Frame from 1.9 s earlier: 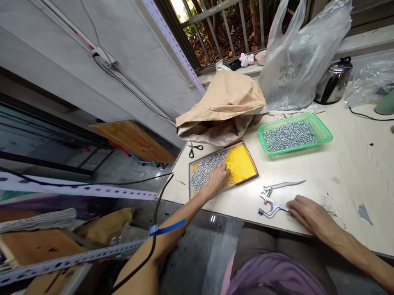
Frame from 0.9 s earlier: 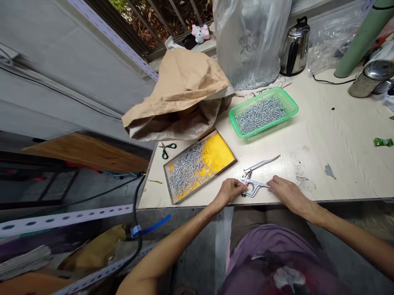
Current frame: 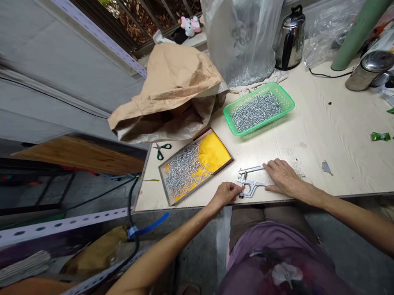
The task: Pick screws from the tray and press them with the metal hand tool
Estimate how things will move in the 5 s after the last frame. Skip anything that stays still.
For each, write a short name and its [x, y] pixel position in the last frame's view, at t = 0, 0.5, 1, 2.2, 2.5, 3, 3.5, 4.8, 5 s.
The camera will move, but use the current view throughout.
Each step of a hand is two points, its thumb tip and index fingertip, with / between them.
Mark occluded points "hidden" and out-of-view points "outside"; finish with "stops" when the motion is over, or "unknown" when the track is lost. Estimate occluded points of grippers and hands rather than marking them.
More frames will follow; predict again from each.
silver metal press pliers: [250, 180] [260, 180] [258, 173] [255, 173] stops
left hand: [242, 186]/[238, 195] [268, 189]/[269, 169] [269, 175]/[265, 176] [275, 194]/[281, 182] [214, 167]/[218, 167] [207, 164]/[209, 169] [236, 177]/[235, 180] [246, 180]/[243, 185] [246, 181]/[241, 185]
right hand: [266, 185]/[263, 168] [270, 189]/[266, 171] [272, 173]/[274, 177] [234, 176]/[236, 178] [239, 118]/[235, 116] [266, 182]/[264, 178] [270, 181]/[270, 183] stops

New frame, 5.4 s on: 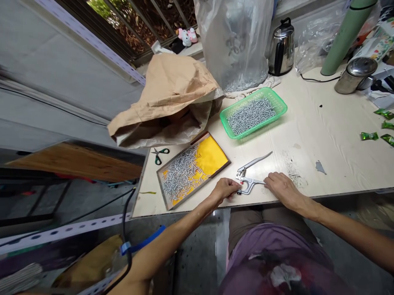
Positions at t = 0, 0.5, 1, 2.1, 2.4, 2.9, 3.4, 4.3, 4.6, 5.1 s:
small silver screw: hidden hidden hidden hidden hidden hidden hidden [222, 172] [239, 191] [239, 193]
left hand: [245, 185]/[239, 189] [245, 192]/[240, 195] [242, 191]/[239, 195] [262, 181]/[262, 176] [266, 191]/[270, 181] [271, 199]/[276, 186] [268, 197]/[274, 187] [218, 173]/[220, 174] [240, 189]/[237, 194] [242, 194]/[238, 199]
right hand: [267, 182]/[267, 186] [264, 191]/[257, 166] [264, 187]/[261, 172] [268, 180]/[268, 175] [269, 175]/[269, 168] [243, 190]/[243, 191] [226, 172]/[225, 177] [266, 189]/[265, 192] [266, 191]/[266, 194] [263, 192]/[260, 177]

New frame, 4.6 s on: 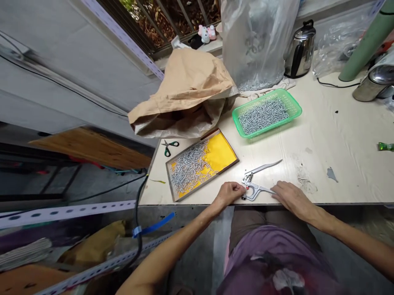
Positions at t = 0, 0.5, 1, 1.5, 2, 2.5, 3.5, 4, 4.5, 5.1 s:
silver metal press pliers: [256, 182] [257, 184] [255, 186] [265, 187] [264, 177] [257, 179] stops
small silver screw: [245, 190] [246, 192] [245, 195] [246, 192] [247, 189] [248, 186] [233, 139] hidden hidden hidden
left hand: [247, 188]/[243, 193] [248, 193]/[243, 198] [246, 193]/[241, 199] [267, 196]/[271, 176] [268, 181]/[264, 177] [278, 197]/[282, 183] [247, 175]/[253, 169] [208, 165]/[208, 169] [210, 164]/[210, 165] [241, 184]/[240, 186]
right hand: [273, 192]/[273, 196] [270, 194]/[268, 178] [269, 193]/[265, 172] [274, 197]/[272, 176] [274, 176]/[275, 179] [278, 165]/[276, 164] [237, 142]/[232, 144] [268, 159]/[262, 157] [276, 183]/[269, 183] [273, 187]/[268, 184]

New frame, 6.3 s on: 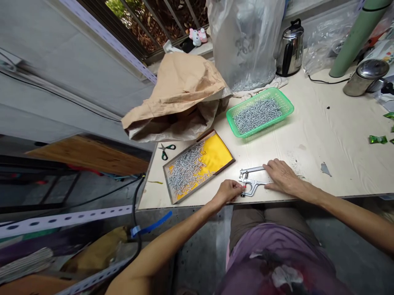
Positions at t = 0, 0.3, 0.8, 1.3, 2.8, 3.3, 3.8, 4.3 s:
silver metal press pliers: [252, 179] [259, 180] [259, 174] [253, 169] [250, 174] stops
left hand: [246, 187]/[242, 191] [263, 189]/[262, 173] [268, 179]/[267, 175] [266, 177]/[268, 176] [202, 162]/[204, 167] [241, 179]/[238, 180] [230, 179]/[232, 179] [239, 176]/[238, 180]
right hand: [265, 184]/[263, 169] [267, 187]/[264, 171] [272, 178]/[271, 176] [270, 177]/[271, 167] [257, 133]/[248, 121] [269, 189]/[267, 169] stops

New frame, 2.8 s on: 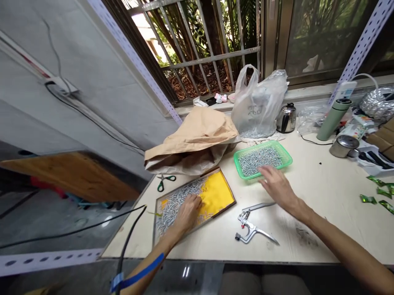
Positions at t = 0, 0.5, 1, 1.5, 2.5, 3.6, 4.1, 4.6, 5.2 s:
silver metal press pliers: [253, 224] [252, 223] [251, 222] [251, 222] [251, 223] [252, 232] [253, 233] [252, 236] [259, 233]
small silver screw: hidden [239, 229] [232, 222] [237, 225] [239, 232] [242, 248] [242, 249] [242, 248] hidden
left hand: [201, 202]/[201, 207] [241, 228]/[237, 229] [227, 226]/[229, 227] [237, 224]/[236, 228] [241, 233]/[237, 238] [243, 252]/[238, 258] [241, 253]/[242, 255] [245, 247]/[242, 246] [271, 246]/[272, 232]
right hand: [262, 180]/[254, 169] [270, 245]/[268, 218] [270, 246]/[266, 218] [269, 244]/[266, 218] [269, 243]/[265, 211] [269, 205]/[267, 209] [266, 236]/[266, 211] [272, 246]/[269, 225] [277, 245]/[271, 232]

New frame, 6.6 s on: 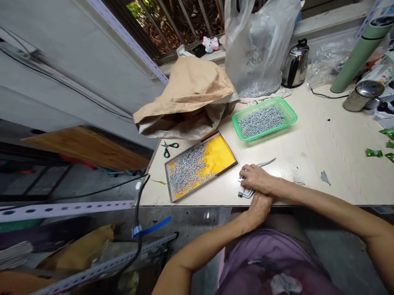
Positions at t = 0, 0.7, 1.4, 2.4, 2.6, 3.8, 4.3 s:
small silver screw: hidden hidden [239, 181] [242, 188] [242, 190] [244, 198] [244, 198]
left hand: [269, 198]/[277, 193] [206, 165]/[209, 168] [237, 182]/[240, 182] [245, 187]/[241, 190] [246, 188]/[241, 192] [250, 198]/[244, 200] [251, 199]/[243, 201]
right hand: [245, 183]/[247, 184] [260, 113]/[256, 115] [267, 196]/[267, 181] [266, 193]/[266, 177] [265, 194]/[265, 176] [272, 174]/[265, 169] [270, 199]/[266, 169]

